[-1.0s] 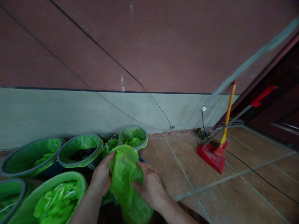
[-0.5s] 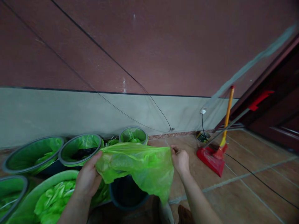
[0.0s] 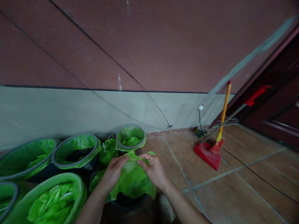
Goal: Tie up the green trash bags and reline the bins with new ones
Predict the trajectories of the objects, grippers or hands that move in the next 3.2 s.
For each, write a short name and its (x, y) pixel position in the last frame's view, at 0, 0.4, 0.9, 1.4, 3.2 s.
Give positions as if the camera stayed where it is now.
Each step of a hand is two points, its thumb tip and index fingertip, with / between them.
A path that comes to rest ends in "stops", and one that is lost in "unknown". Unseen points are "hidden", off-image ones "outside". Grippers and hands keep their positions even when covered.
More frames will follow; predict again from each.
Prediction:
green plastic trash bag: (133, 177) (131, 177) (130, 176) (138, 179) (141, 164)
right hand: (137, 162)/(135, 162) (138, 161)/(133, 163) (136, 165)/(133, 164) (137, 159)/(137, 160) (192, 141)/(194, 144)

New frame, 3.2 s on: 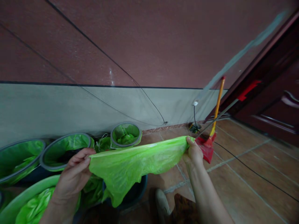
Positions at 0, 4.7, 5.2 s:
green plastic trash bag: (135, 163) (98, 170) (117, 156)
right hand: (186, 137)/(188, 140) (160, 142)/(157, 141) (167, 140)/(170, 134)

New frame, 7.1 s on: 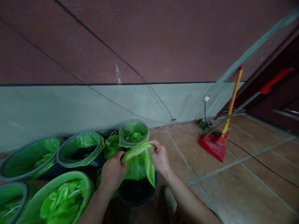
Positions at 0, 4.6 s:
green plastic trash bag: (138, 162) (138, 181)
right hand: (150, 147)/(146, 145) (136, 184)/(134, 176)

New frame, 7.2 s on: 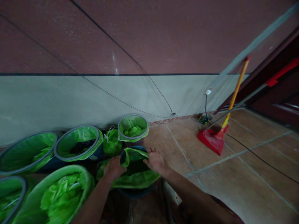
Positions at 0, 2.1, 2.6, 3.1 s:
right hand: (145, 161)/(146, 152) (153, 155)/(153, 158) unknown

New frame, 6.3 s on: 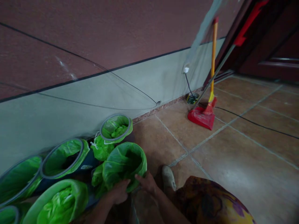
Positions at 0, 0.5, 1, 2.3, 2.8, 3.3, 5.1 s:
green plastic trash bag: (125, 165) (124, 167) (124, 167) (123, 168) (123, 170) (122, 170) (127, 175)
left hand: (124, 196)/(131, 185) (138, 175)/(141, 173) (137, 169)/(138, 167) (135, 187)/(135, 174) (146, 159)/(145, 159) (140, 162)/(143, 164) (132, 159)/(133, 162)

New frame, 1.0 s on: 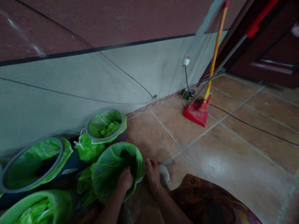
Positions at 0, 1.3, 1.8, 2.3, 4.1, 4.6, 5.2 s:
green plastic trash bag: (117, 170) (116, 173) (116, 174) (115, 174) (121, 179) (120, 179) (123, 175)
left hand: (132, 172)/(133, 169) (131, 195)/(130, 178) (142, 160)/(141, 159) (135, 164)/(139, 165) (125, 160)/(127, 163) (118, 150)/(120, 150) (110, 157)/(105, 148)
right hand: (148, 159)/(146, 161) (142, 165)/(143, 159) (143, 155)/(140, 152) (137, 164)/(141, 152) (134, 154)/(134, 151) (135, 142)/(133, 148) (142, 157)/(142, 154)

